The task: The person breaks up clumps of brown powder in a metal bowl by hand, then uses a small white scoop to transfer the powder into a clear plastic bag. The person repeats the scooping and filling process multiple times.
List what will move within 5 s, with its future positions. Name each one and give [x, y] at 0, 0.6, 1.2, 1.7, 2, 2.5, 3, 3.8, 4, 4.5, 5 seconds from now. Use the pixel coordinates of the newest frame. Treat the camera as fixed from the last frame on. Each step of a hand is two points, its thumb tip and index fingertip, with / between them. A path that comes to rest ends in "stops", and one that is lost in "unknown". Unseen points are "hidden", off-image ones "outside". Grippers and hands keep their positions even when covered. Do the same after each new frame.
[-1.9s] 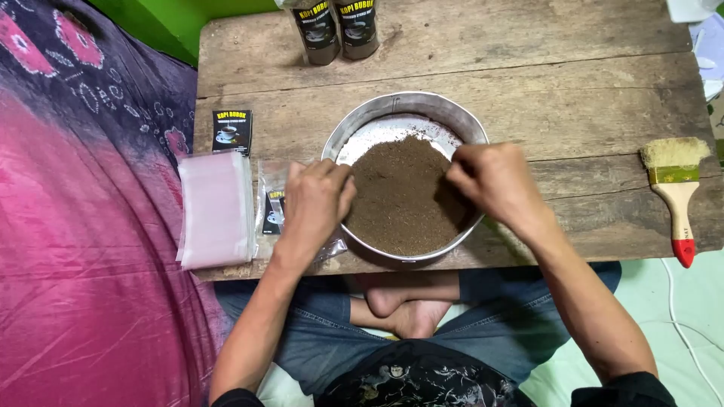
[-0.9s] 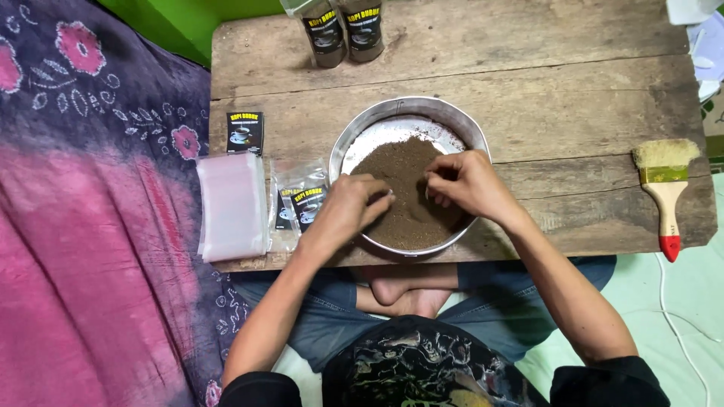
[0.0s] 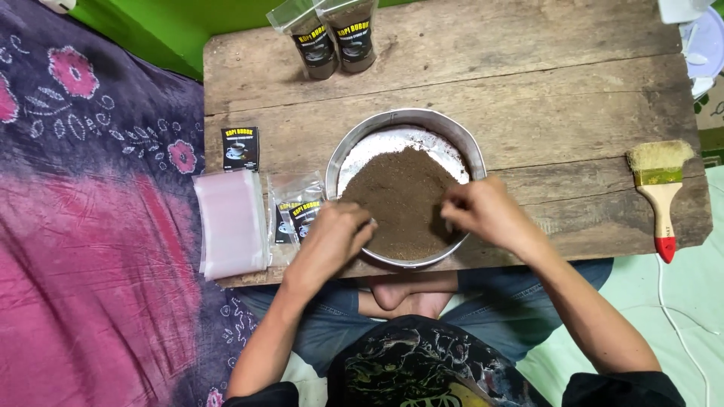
small white plastic scoop: [449, 224] [440, 191] [438, 157] [421, 161] [445, 175] [419, 197] [416, 211] hidden hidden hidden hidden
small white plastic scoop: [371, 223] [369, 206] [357, 171] [361, 183] [363, 191] [378, 197] [389, 209] hidden hidden hidden hidden
left hand: [368, 229]/[372, 225] [365, 204]/[368, 199] [360, 176]/[361, 172] [383, 161]/[386, 159] [353, 185]/[357, 182] [376, 196]/[377, 193] [391, 216]/[390, 212] [366, 205]/[365, 203] [347, 196]/[346, 197] [348, 194]/[348, 194] [351, 199]/[347, 201]
right hand: [444, 211]/[447, 213] [455, 178]/[450, 172] [443, 153]/[439, 148] [422, 159]/[416, 154] [452, 174]/[447, 168] [426, 180]/[423, 180] [417, 199]/[411, 199] [438, 190]/[432, 185] [448, 185]/[441, 181] [448, 191]/[445, 190] [442, 196]/[444, 202]

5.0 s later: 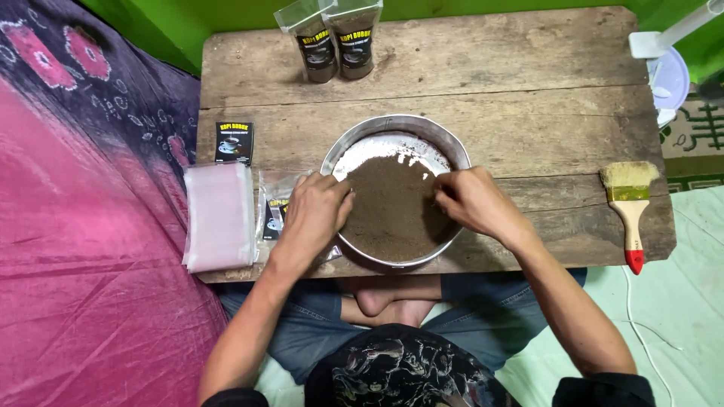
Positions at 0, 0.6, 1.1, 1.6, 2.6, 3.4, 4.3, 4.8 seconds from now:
small white plastic scoop: hidden [438, 232] [430, 228] [418, 239] [418, 239] [405, 244] [402, 220] [404, 219]
small white plastic scoop: hidden [376, 223] [372, 231] [392, 245] [385, 236] [397, 243] [387, 223] [382, 215]
left hand: [350, 196]/[346, 198] [373, 227]/[372, 226] [372, 222]/[372, 224] [386, 244]/[386, 242] [381, 235]/[381, 233] [393, 241]/[390, 242] [383, 223]/[382, 221] [384, 216]/[383, 218]
right hand: [438, 197]/[440, 203] [436, 214]/[435, 224] [435, 212]/[433, 218] [430, 224]/[424, 229] [425, 228]/[423, 237] [413, 240]/[407, 235] [414, 217]/[412, 220] [416, 212]/[410, 212]

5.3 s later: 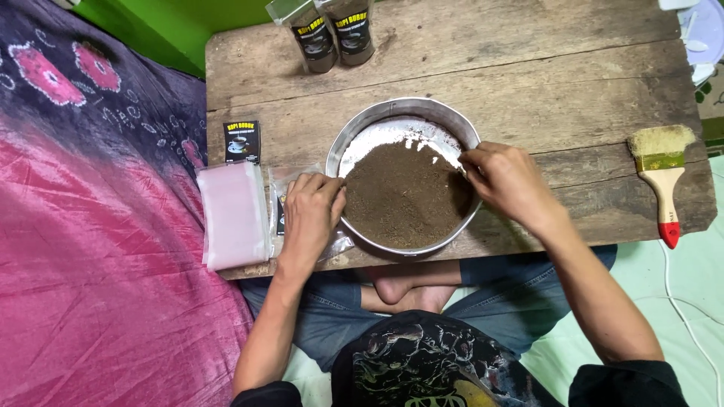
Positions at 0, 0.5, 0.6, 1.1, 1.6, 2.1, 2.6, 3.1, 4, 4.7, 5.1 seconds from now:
small white plastic scoop: [463, 171] [452, 164] [450, 157] [436, 154] [453, 161] [435, 162] [417, 180] [411, 185] [449, 176] hidden hidden
small white plastic scoop: [370, 194] [357, 183] [347, 172] [362, 167] [350, 178] [368, 182] [386, 187] [392, 186] hidden hidden hidden
left hand: [341, 189]/[342, 186] [352, 179]/[353, 173] [345, 174]/[346, 168] [359, 164]/[362, 158] [345, 176]/[347, 171] [362, 179]/[364, 172] [382, 184]/[381, 178] [390, 185]/[391, 178] [351, 174]/[349, 172] [384, 201]/[381, 198] [361, 204]/[360, 205]
right hand: [471, 173]/[466, 167] [455, 162]/[447, 154] [460, 154]/[453, 150] [440, 148]/[433, 142] [457, 153]/[451, 148] [442, 159]/[438, 159] [427, 163]/[420, 163] [421, 184]/[414, 180] [452, 159]/[456, 161] [420, 191]/[427, 199] [448, 187]/[452, 196]

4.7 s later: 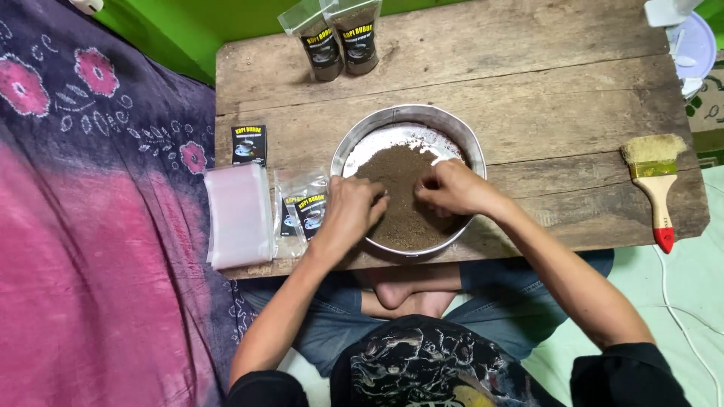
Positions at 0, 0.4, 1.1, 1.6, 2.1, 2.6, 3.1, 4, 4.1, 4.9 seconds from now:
small white plastic scoop: hidden hidden [420, 227] [408, 216] [416, 224] [410, 212] [422, 227] [400, 213] [403, 217] [423, 235]
small white plastic scoop: hidden hidden [397, 232] [403, 221] [403, 228] [397, 217] [398, 228] [386, 213] [383, 219] hidden
left hand: [386, 203]/[383, 200] [364, 206]/[362, 207] [402, 221]/[399, 220] [402, 223]/[400, 222] [399, 228]/[400, 224] [396, 220]/[395, 216] [398, 223]/[395, 222] [384, 212]/[382, 211] [383, 217]/[380, 215] [393, 229]/[390, 229]
right hand: [421, 194]/[428, 202] [449, 190]/[452, 200] [419, 209]/[421, 220] [417, 204]/[415, 210] [426, 212]/[423, 216] [418, 206]/[415, 205] [422, 212]/[425, 222] [411, 209]/[407, 212] [415, 211]/[412, 218] [430, 230]/[424, 234]

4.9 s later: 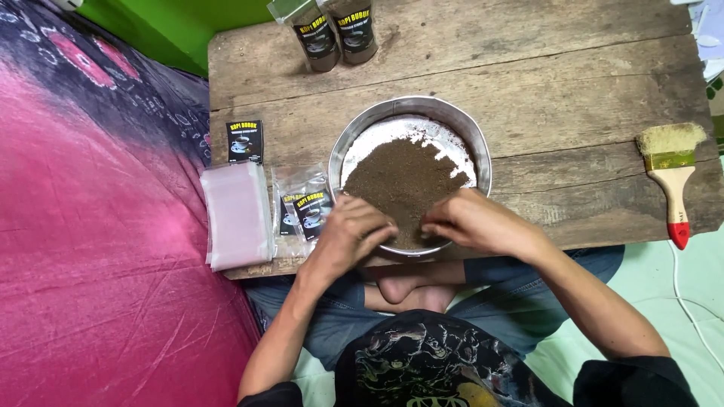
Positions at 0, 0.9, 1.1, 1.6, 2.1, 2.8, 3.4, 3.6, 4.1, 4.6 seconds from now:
small white plastic scoop: [424, 235] [430, 187] [453, 176] [417, 189] hidden hidden hidden hidden [426, 182] [428, 204]
small white plastic scoop: hidden [374, 196] [379, 196] [390, 194] [376, 182] [358, 168] [365, 171] [368, 172] [375, 175] [374, 187]
left hand: [393, 229]/[390, 229] [372, 201]/[371, 194] [355, 188]/[352, 183] [389, 188]/[389, 182] [367, 177]/[368, 175] [369, 159]/[369, 158] [342, 179]/[342, 177] [372, 186]/[371, 183] [376, 186]/[375, 179] [373, 197]/[373, 188]
right hand: [431, 229]/[425, 233] [440, 182]/[432, 176] [458, 165]/[454, 162] [427, 184]/[418, 180] [437, 171]/[431, 166] [420, 157]/[413, 155] [457, 170]/[462, 165] [430, 183]/[428, 175] [435, 172]/[428, 165] [424, 195]/[420, 196]

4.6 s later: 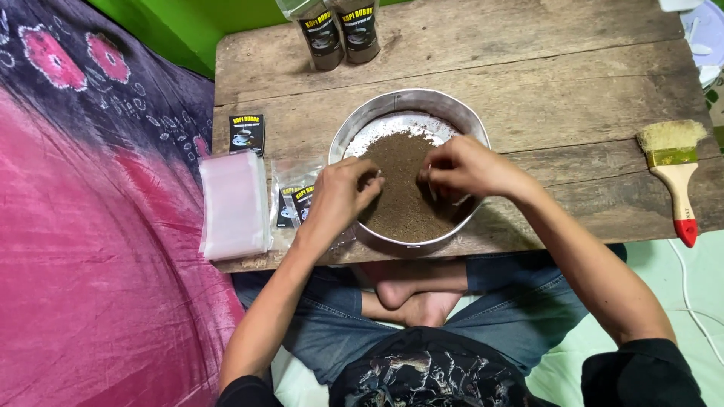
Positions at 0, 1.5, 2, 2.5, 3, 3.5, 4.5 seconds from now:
small white plastic scoop: [432, 191] [417, 205] [411, 217] [422, 215] [442, 212] [446, 204] hidden
small white plastic scoop: [379, 175] [403, 214] [403, 214] [395, 216] [369, 202] [379, 218] [400, 176]
left hand: [378, 184]/[378, 177] [397, 211]/[401, 206] [400, 212]/[402, 208] [391, 213]/[391, 208] [367, 198]/[369, 192] [378, 223]/[382, 218] [398, 179]/[401, 170]
right hand: [428, 182]/[424, 184] [426, 193]/[422, 198] [419, 207]/[418, 210] [431, 205]/[430, 214] [446, 199]/[441, 205] [449, 194]/[445, 199] [423, 169]/[418, 175]

